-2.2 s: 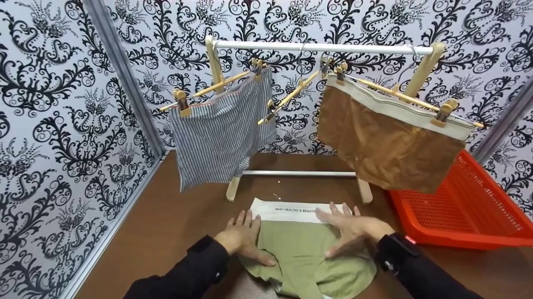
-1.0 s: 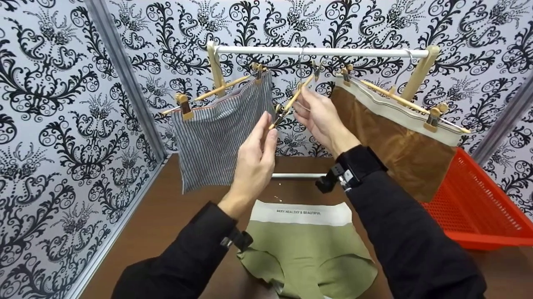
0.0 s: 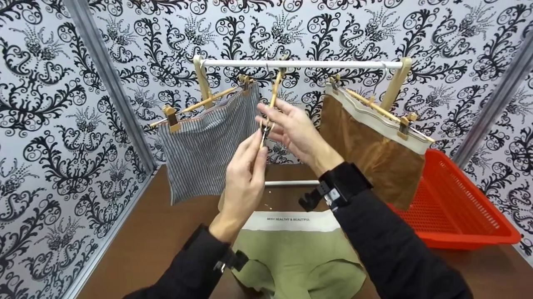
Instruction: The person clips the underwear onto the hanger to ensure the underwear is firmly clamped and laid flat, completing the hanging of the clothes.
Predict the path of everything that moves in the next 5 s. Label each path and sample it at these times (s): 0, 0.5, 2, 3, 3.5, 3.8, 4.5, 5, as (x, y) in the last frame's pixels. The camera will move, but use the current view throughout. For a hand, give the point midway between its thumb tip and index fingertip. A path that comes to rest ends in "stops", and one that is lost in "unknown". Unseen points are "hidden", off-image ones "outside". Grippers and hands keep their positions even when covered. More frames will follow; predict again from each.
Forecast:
wooden clip hanger: (273, 100) (272, 133) (291, 227) (286, 204) (293, 205) stops
left hand: (265, 142) (284, 192) (256, 215) (244, 203) (256, 205) (260, 204) (258, 206) (254, 210)
right hand: (268, 107) (276, 141) (320, 235) (328, 203) (329, 206) (327, 200) (328, 207) (315, 216)

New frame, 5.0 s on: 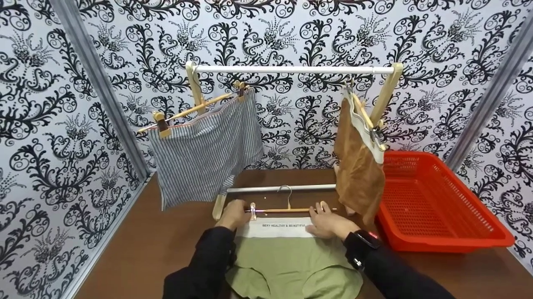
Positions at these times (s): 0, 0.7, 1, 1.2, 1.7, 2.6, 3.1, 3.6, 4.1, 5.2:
wooden clip hanger: (289, 211) (288, 211) (296, 211) (292, 210) (291, 211) (300, 211) (301, 211) (303, 210) (303, 211) (297, 211)
olive green underwear with white waistband: (290, 257) (285, 258) (280, 257) (276, 256) (275, 257) (279, 259) stops
left hand: (249, 216) (243, 224) (243, 226) (243, 228) (247, 226) (251, 221) (252, 224) (252, 223) (252, 221) (251, 212)
right hand: (310, 221) (270, 209) (260, 209) (257, 209) (256, 215) (255, 205) (254, 206) (255, 205) (255, 207) (251, 208)

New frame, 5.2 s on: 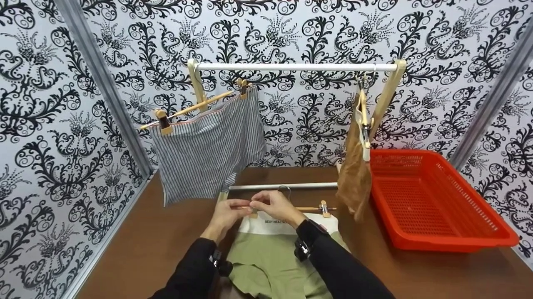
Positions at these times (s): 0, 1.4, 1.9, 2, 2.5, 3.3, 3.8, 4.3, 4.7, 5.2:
wooden clip hanger: (298, 208) (287, 211) (300, 209) (306, 208) (283, 211) (285, 211) (287, 215) (288, 215) (287, 210) (283, 208)
olive green underwear with white waistband: (281, 255) (299, 254) (299, 254) (299, 254) (299, 254) (314, 253) stops
left hand: (253, 210) (283, 203) (308, 203) (312, 204) (325, 207) (319, 208) (327, 210) (329, 215) (327, 204) (325, 200)
right hand: (253, 206) (299, 205) (337, 210) (341, 212) (342, 222) (333, 223) (331, 227) (330, 227) (332, 223) (326, 215)

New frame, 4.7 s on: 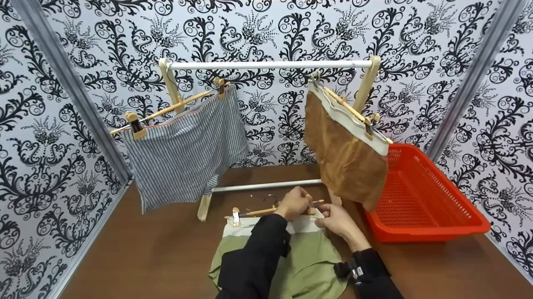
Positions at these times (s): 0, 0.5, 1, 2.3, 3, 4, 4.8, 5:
wooden clip hanger: (272, 210) (268, 208) (265, 207) (267, 206) (266, 208) (267, 211) (266, 215) (284, 213)
olive green underwear with white waistband: (297, 253) (294, 253) (292, 253) (296, 252) (295, 252) (292, 254) (284, 259) (283, 258)
left hand: (311, 201) (308, 198) (306, 196) (305, 186) (307, 190) (307, 199) (289, 204) (285, 211)
right hand: (317, 220) (311, 213) (309, 209) (315, 208) (318, 201) (325, 198) (310, 205) (309, 209)

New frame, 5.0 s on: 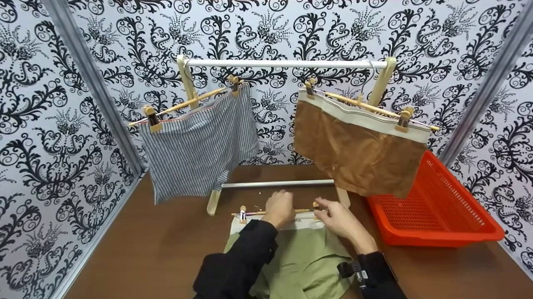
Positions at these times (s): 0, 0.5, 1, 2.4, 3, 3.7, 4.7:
wooden clip hanger: (291, 212) (283, 213) (283, 213) (283, 201) (292, 198) (295, 186) (289, 176)
olive green underwear with white waistband: (291, 253) (287, 254) (287, 254) (289, 248) (295, 247) (299, 235) (288, 225)
left hand: (292, 209) (279, 213) (278, 209) (282, 204) (290, 199) (267, 185) (274, 158)
right hand: (317, 208) (313, 219) (311, 228) (317, 213) (317, 214) (317, 204) (302, 203)

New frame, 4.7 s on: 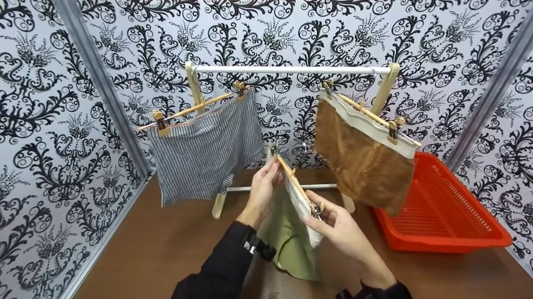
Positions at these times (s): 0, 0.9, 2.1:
wooden clip hanger: (294, 179) (297, 126) (292, 105)
olive green underwear with white waistband: (293, 228) (300, 178) (295, 169)
left hand: (278, 162) (291, 115) (290, 99)
right hand: (307, 207) (307, 154) (291, 126)

